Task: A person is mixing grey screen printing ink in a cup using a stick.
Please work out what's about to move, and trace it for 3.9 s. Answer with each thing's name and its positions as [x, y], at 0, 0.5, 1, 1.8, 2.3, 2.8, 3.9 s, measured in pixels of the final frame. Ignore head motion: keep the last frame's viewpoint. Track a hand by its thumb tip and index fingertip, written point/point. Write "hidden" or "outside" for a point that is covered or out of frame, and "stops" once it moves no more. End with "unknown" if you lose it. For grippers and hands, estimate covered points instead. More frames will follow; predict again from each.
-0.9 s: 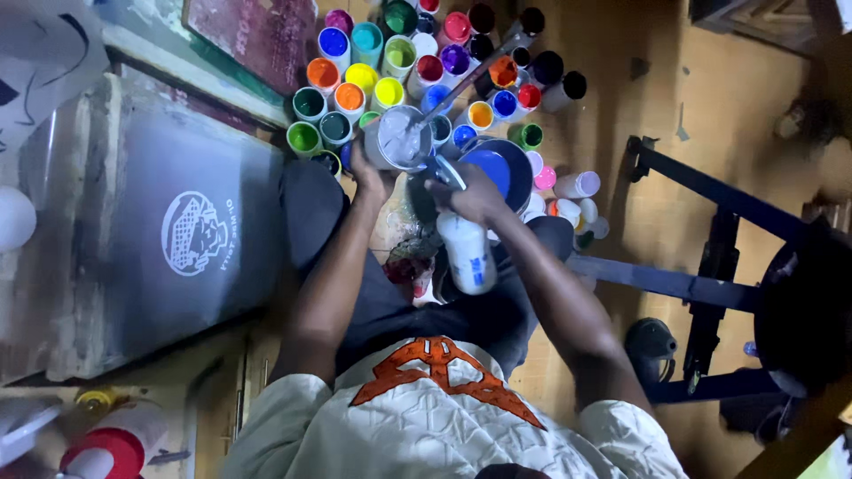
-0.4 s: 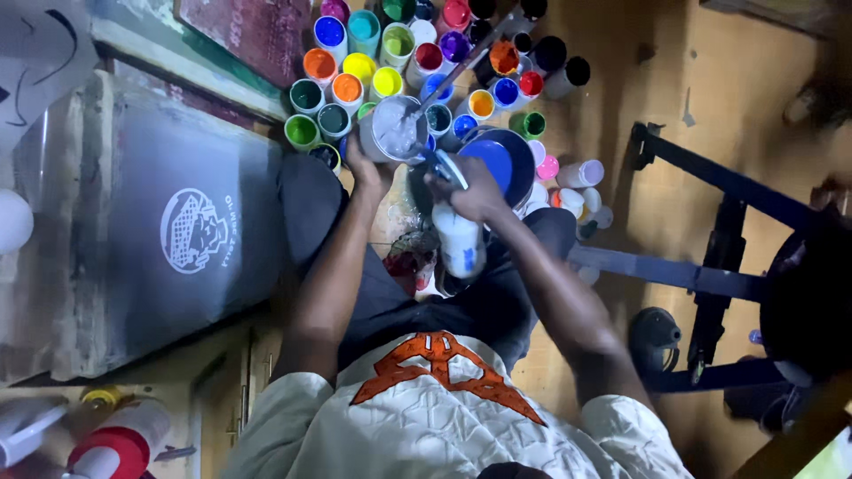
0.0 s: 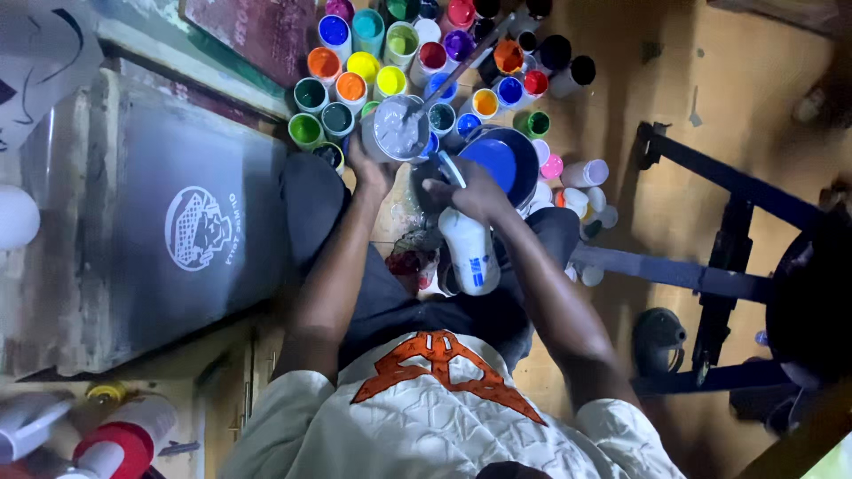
white spray bottle: [467, 242] [466, 238] [466, 236] [458, 214] [441, 187] [449, 178] [460, 179]
mixing stick: [459, 69] [467, 70] [461, 70] [466, 72] [460, 72] [438, 69] [433, 79]
right hand: [428, 182]/[436, 188] [425, 180]/[434, 184] [425, 188]/[435, 182] [430, 189]/[434, 172] [435, 188]/[435, 159] [435, 182]/[434, 150] [423, 183]/[432, 173]

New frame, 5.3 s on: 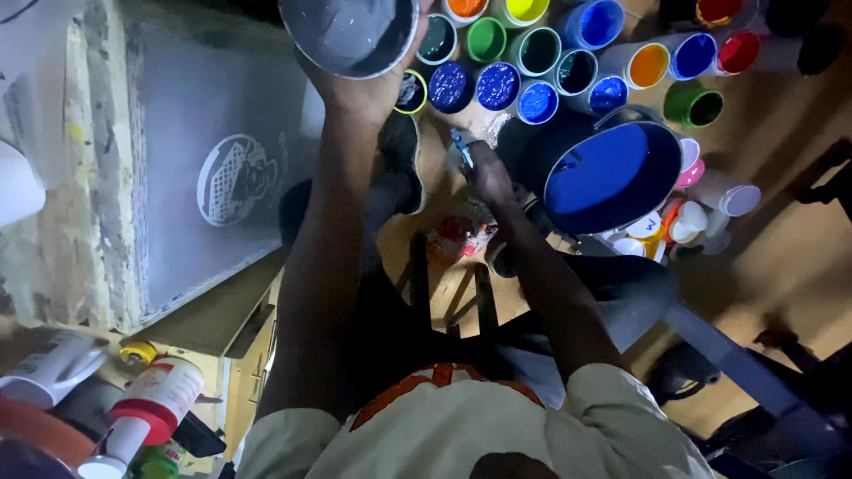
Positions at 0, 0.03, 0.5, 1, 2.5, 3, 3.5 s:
cup of grey ink: [350, 24] [351, 25] [355, 29] [372, 29] [376, 18] [391, 35] [384, 14]
white spray bottle: [462, 153] [461, 154] [458, 143] [461, 134] [467, 123] stops
left hand: [296, 18]/outside [295, 19]/outside [328, 37]/outside [412, 39]/outside outside [294, 95]/[286, 63] [338, 4]/outside
right hand: [459, 165]/[466, 151] [459, 163]/[466, 154] [465, 155]/[460, 149] [454, 138]/[464, 137] unknown

